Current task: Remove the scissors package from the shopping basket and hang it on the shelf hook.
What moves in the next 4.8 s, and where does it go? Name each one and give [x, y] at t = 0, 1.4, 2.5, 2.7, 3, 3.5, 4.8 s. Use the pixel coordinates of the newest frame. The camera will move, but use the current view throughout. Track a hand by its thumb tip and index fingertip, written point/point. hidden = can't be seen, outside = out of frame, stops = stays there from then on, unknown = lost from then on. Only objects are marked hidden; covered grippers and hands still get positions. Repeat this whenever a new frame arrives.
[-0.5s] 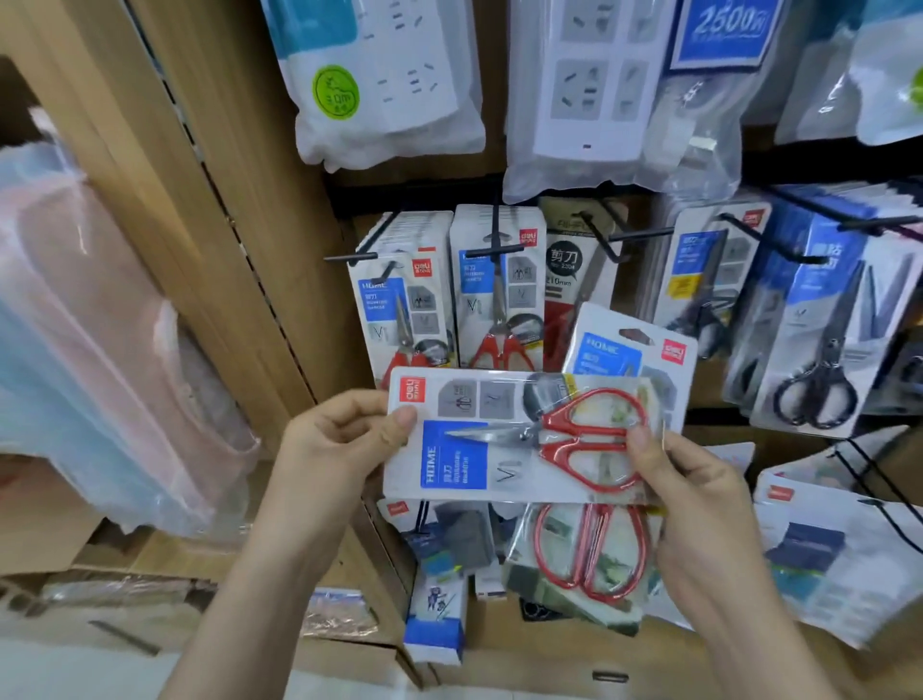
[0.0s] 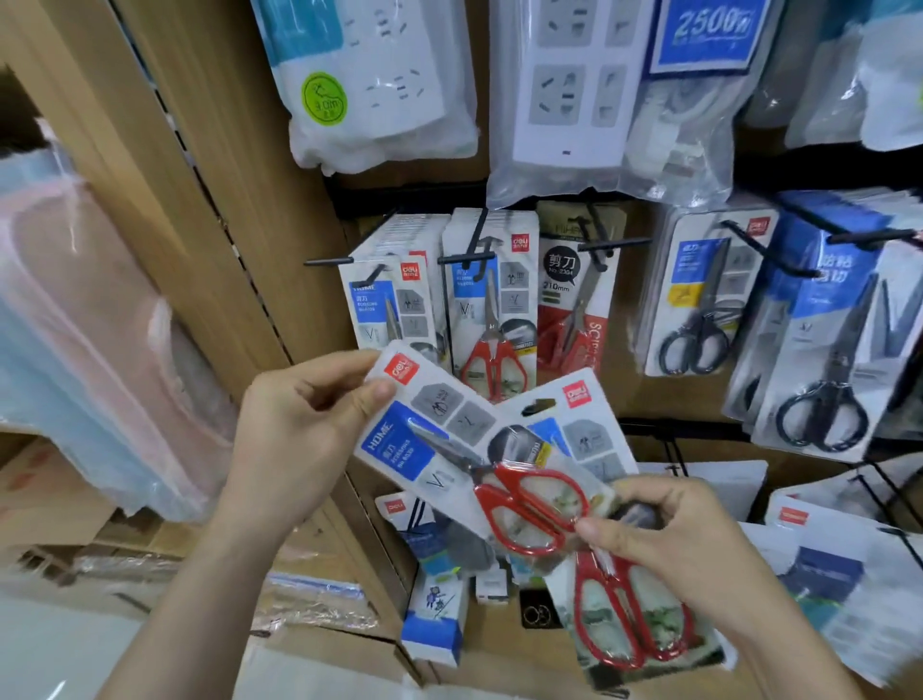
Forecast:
small red-handled scissors package: [483, 456] [356, 355] [347, 298] stops
large red-handled scissors package: [603, 522] [459, 484] [443, 452] [445, 447] [477, 416] [492, 399] [491, 343]
left hand: [391, 380]/[399, 356] [364, 321]/[343, 255] [416, 399]/[417, 349] [419, 394]/[423, 386] [453, 315]/[452, 313] [479, 265]/[481, 258] [458, 372]/[438, 320]
right hand: [578, 532]/[582, 536] [450, 478]/[434, 475] [484, 466]/[466, 453] [482, 466]/[469, 452] [557, 492]/[521, 504] [560, 478]/[519, 502] [531, 380]/[513, 387]

